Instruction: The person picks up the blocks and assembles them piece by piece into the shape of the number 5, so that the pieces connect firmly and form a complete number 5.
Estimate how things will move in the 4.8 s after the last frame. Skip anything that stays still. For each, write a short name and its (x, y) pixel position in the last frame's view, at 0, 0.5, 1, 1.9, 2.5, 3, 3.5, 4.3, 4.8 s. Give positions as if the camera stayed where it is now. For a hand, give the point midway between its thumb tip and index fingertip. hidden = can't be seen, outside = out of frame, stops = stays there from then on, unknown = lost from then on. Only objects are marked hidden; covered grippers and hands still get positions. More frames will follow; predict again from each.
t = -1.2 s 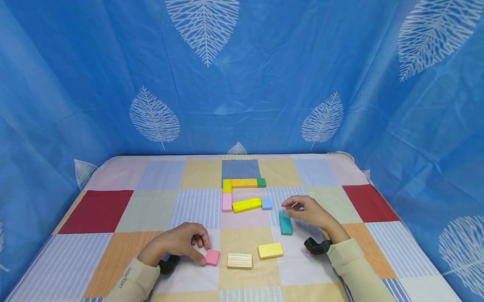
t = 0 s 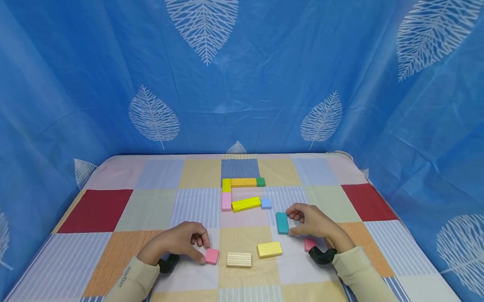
teal rectangular block: (282, 222) (276, 221) (271, 220) (268, 218) (268, 216) (268, 217) (266, 213) stops
right hand: (289, 227) (283, 225) (278, 222) (277, 222) (275, 221) (275, 222) (276, 217) (269, 236) (270, 251)

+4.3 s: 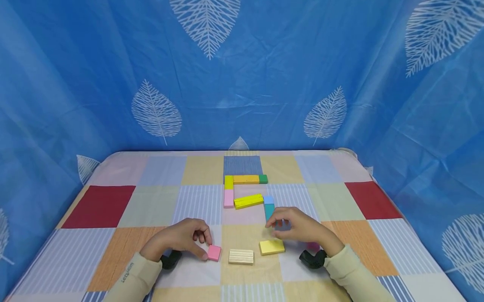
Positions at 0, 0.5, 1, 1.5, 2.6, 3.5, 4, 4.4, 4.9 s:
pale yellow rectangular block: (271, 247) (270, 245) (268, 243) (266, 237) (265, 233) (264, 229) (264, 228) (258, 228) (258, 228)
right hand: (272, 233) (272, 248) (270, 246) (268, 239) (266, 235) (266, 234) (265, 233) (260, 229) (248, 241)

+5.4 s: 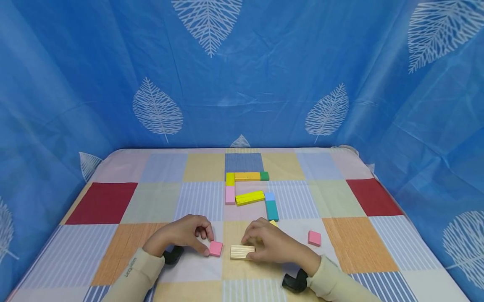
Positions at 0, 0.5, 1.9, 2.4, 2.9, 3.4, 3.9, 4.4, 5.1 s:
striped natural wood block: (243, 252) (243, 247) (244, 237) stops
right hand: (246, 254) (246, 252) (248, 240) (249, 239) (249, 238) (256, 226) (284, 215) (301, 221) (317, 235)

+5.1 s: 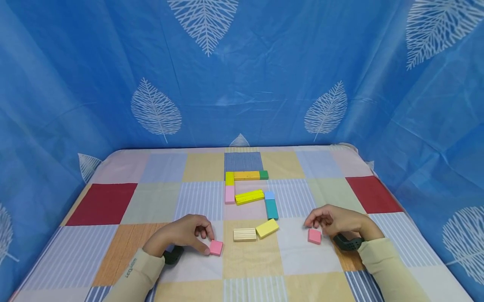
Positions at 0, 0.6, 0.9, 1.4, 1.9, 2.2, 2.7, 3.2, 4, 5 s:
small pink square block: (216, 247) (217, 247) (217, 247) (222, 243) (224, 237) stops
small pink square block: (315, 236) (312, 236) (307, 233) (301, 227) (297, 222) (297, 221) (298, 221) (298, 222) (298, 220) (273, 213)
left hand: (212, 248) (213, 249) (213, 249) (217, 245) (220, 240) stops
right hand: (316, 233) (315, 236) (313, 233) (307, 228) (303, 223) (303, 222) (304, 223) (304, 223) (303, 221) (278, 214)

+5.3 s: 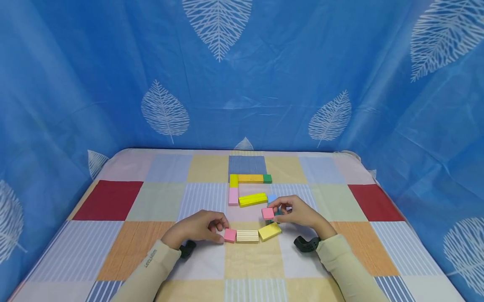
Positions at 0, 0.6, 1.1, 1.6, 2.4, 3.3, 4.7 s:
small pink square block: (268, 214) (259, 214) (252, 214) (244, 217) stops
right hand: (272, 216) (264, 216) (256, 216) (248, 220) (249, 217) (277, 220) (280, 229)

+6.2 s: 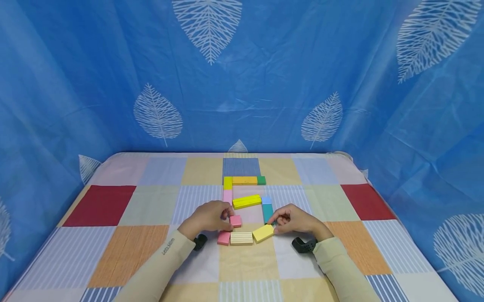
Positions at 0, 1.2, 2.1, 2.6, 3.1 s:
small pink square block: (235, 221) (214, 225) (217, 227) (216, 228) hidden
left hand: (233, 226) (213, 226) (216, 228) (216, 229) unknown

